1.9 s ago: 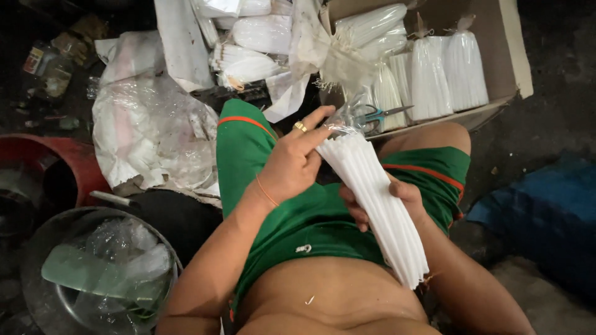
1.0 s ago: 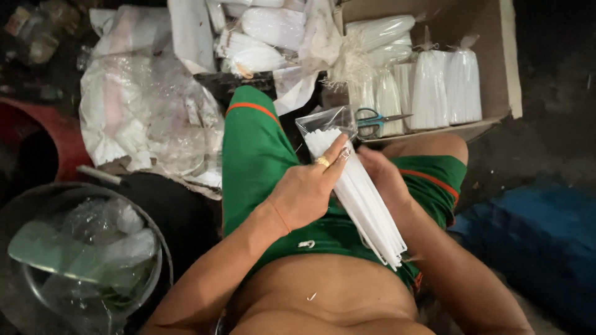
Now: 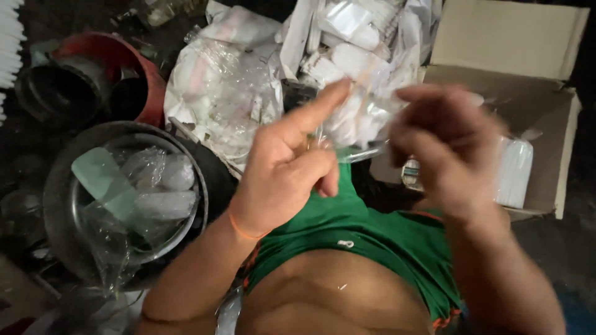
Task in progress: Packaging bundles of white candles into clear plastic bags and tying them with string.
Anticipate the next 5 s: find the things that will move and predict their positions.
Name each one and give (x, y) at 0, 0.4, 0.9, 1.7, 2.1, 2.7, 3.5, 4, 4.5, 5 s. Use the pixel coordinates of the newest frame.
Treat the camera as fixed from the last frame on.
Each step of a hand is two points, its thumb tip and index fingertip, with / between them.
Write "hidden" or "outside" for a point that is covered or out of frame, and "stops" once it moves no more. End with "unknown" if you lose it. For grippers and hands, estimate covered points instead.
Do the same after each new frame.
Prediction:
bundle of white candles: (354, 123) (370, 109) (395, 116) (324, 130) (323, 150) (335, 148) (334, 150) (333, 149) (332, 149) (330, 135)
clear plastic bag: (356, 126) (371, 109) (398, 111) (325, 124) (333, 145) (346, 141) (343, 146) (385, 122) (332, 154) (331, 139)
left hand: (330, 160)/(348, 87) (352, 144)/(371, 78) (405, 143)/(417, 64) (344, 162)/(338, 131) (339, 156)/(334, 123) (348, 157)/(345, 127) (341, 143)/(345, 137) (380, 114)/(376, 113) (356, 177)/(347, 174) (336, 179)/(346, 199)
right hand: (400, 128)/(399, 101) (394, 113)/(399, 85) (348, 140)/(380, 101) (328, 183)/(327, 151) (340, 163)/(348, 125) (371, 121)/(375, 130) (368, 141)/(366, 135) (355, 128)/(369, 112) (339, 213)/(339, 215) (340, 206)/(341, 201)

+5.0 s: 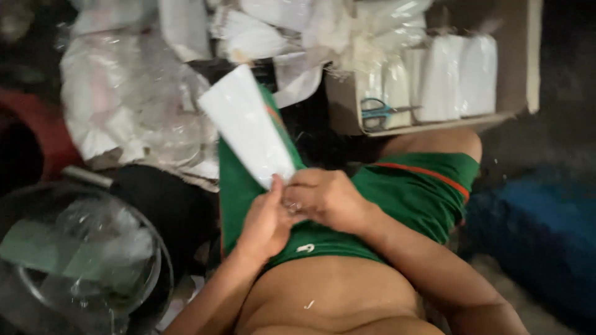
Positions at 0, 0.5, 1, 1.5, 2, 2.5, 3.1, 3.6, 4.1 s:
bundle of white candles: (250, 128) (244, 126) (311, 149) (380, 86) (353, 104) (370, 87) (380, 115) (430, 137) (421, 144)
clear plastic bag: (251, 132) (243, 127) (311, 149) (380, 86) (353, 104) (370, 87) (380, 115) (430, 137) (421, 144)
frayed piece of woven sack string: (352, 48) (352, 48) (352, 48) (353, 101) (354, 143) (372, 135) (410, 141) (454, 192) (454, 192)
left hand: (277, 173)/(297, 190) (251, 189)/(251, 212) (308, 182)/(281, 190) (391, 103)/(371, 124) (366, 114)/(347, 125) (380, 109)/(362, 123) (394, 150)/(386, 155) (440, 177)/(422, 180) (441, 184)/(420, 184)
right hand: (284, 210)/(286, 202) (345, 111)/(345, 109) (366, 97)/(362, 106) (359, 128)/(359, 134) (351, 158)/(352, 156) (384, 137)/(385, 138) (427, 136)/(427, 140) (453, 223)/(451, 220) (466, 223)/(470, 218)

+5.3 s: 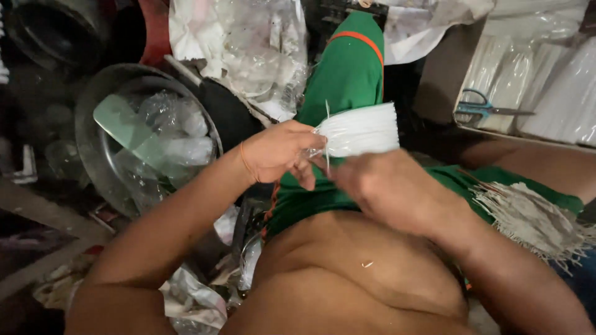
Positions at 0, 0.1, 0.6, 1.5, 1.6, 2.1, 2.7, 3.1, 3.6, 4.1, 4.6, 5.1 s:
bundle of white candles: (359, 130) (356, 126) (347, 123) (328, 152) (341, 152) (348, 116) (349, 167) (343, 125) (372, 115) (385, 130) (493, 179) outside
clear plastic bag: (355, 131) (352, 128) (343, 123) (326, 152) (340, 153) (344, 116) (349, 167) (340, 125) (366, 118) (380, 131) (489, 183) outside
thin white string strand: (328, 140) (326, 112) (318, 167) (309, 152) (303, 142) (289, 154) (308, 154) (343, 65) (350, 155) (494, 158) hidden hidden
left hand: (327, 144)/(332, 157) (326, 143)/(331, 154) (311, 123)/(309, 133) (310, 161)/(301, 169) (306, 168)/(295, 178) (304, 141)/(294, 150) (316, 158)/(308, 162) (306, 135)/(299, 146) (343, 125)/(338, 143) (347, 140)/(339, 158) (458, 220)/(455, 224) outside
right hand: (344, 189)/(336, 186) (331, 173)/(335, 170) (327, 218)/(335, 220) (308, 126)/(328, 126) (303, 136)/(310, 134) (310, 158)/(301, 157) (294, 113)/(301, 112) (339, 85)/(339, 56) (351, 166)/(337, 164) (480, 175)/(484, 168) (523, 259)/(519, 261) (507, 263)/(500, 264)

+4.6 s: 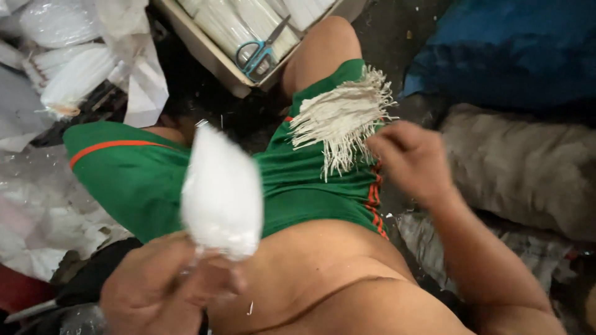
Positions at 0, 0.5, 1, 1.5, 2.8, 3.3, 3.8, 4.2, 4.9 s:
bundle of white candles: (222, 194) (356, 113) (370, 111) (373, 110) (332, 86) (303, 78) (297, 70) (282, 71) (237, 121)
clear plastic bag: (222, 200) (356, 118) (368, 115) (372, 114) (332, 86) (303, 78) (297, 70) (282, 71) (236, 125)
thin white string strand: hidden hidden hidden (400, 137) (401, 144) (400, 154) (399, 161) (399, 165) (300, 97)
left hand: (227, 258)/(233, 259) (359, 139)/(352, 169) (367, 134)/(358, 161) (380, 140)/(366, 166) (349, 134)/(358, 125) (349, 97)/(350, 97) (357, 87)/(354, 88) (336, 120)/(350, 108) (243, 131)/(239, 151)
right hand: (372, 140)/(373, 143) (381, 140)/(380, 144) (415, 145)/(416, 148) (408, 137)/(406, 141) (414, 146)/(420, 160) unknown

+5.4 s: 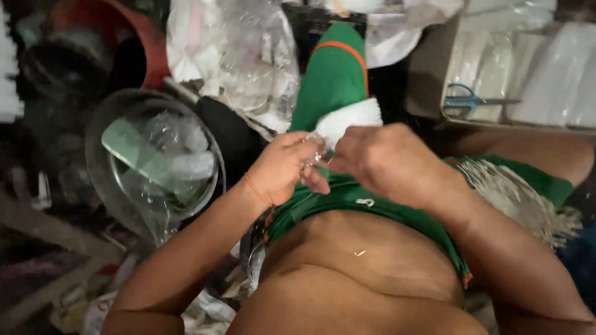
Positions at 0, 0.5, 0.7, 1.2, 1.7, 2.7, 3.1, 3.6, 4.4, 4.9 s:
bundle of white candles: (349, 121) (335, 126) (334, 124) (331, 126) (328, 143) (336, 142) (344, 159) (342, 159) (309, 136) (303, 128)
clear plastic bag: (345, 124) (331, 127) (330, 126) (328, 127) (326, 144) (335, 144) (341, 159) (342, 159) (306, 136) (300, 130)
thin white string strand: (324, 162) (314, 165) (306, 166) (301, 166) (307, 171) (321, 181) (351, 139) (308, 144) (312, 143) (316, 142)
left hand: (324, 144)/(328, 146) (299, 133)/(302, 134) (306, 139)/(310, 139) (287, 126)/(292, 127) (309, 157)/(306, 162) (327, 152)/(318, 160) (333, 159)/(321, 171) (312, 178)/(316, 180) (305, 136)/(293, 151) (306, 133)/(297, 147)
right hand: (342, 160)/(349, 164) (338, 193)/(337, 190) (318, 182)/(321, 178) (343, 215)/(344, 211) (312, 136)/(322, 136) (310, 180)/(304, 179) (328, 143)/(334, 146) (313, 155)/(296, 153) (338, 133)/(341, 132) (314, 154)/(309, 158)

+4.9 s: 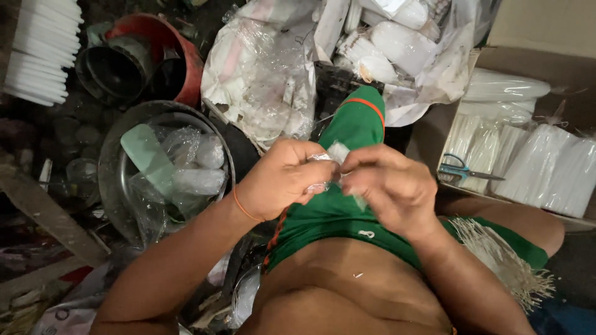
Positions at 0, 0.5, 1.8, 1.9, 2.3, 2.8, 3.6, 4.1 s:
bundle of white candles: (335, 163) (354, 168) (366, 166) (366, 166) (366, 166) (360, 177) (370, 168) (377, 147)
clear plastic bag: (332, 165) (353, 164) (364, 164) (364, 164) (364, 163) (360, 176) (370, 168) (377, 147)
thin white string strand: (346, 176) (393, 132) (345, 173) (345, 165) (349, 172) (368, 145) (390, 147) (393, 155)
left hand: (337, 167)/(327, 178) (358, 183)/(363, 188) (339, 163)/(344, 167) (337, 165)/(346, 168) (352, 191)/(360, 163) (390, 128)/(384, 126) (383, 147)/(385, 151) (390, 147)/(388, 155)
right hand: (346, 185)/(341, 187) (379, 138)/(378, 141) (387, 135)/(391, 143) (386, 133)/(391, 143) (388, 133)/(394, 142) (374, 155)/(380, 162) (384, 166)/(392, 165) (395, 158)/(388, 154)

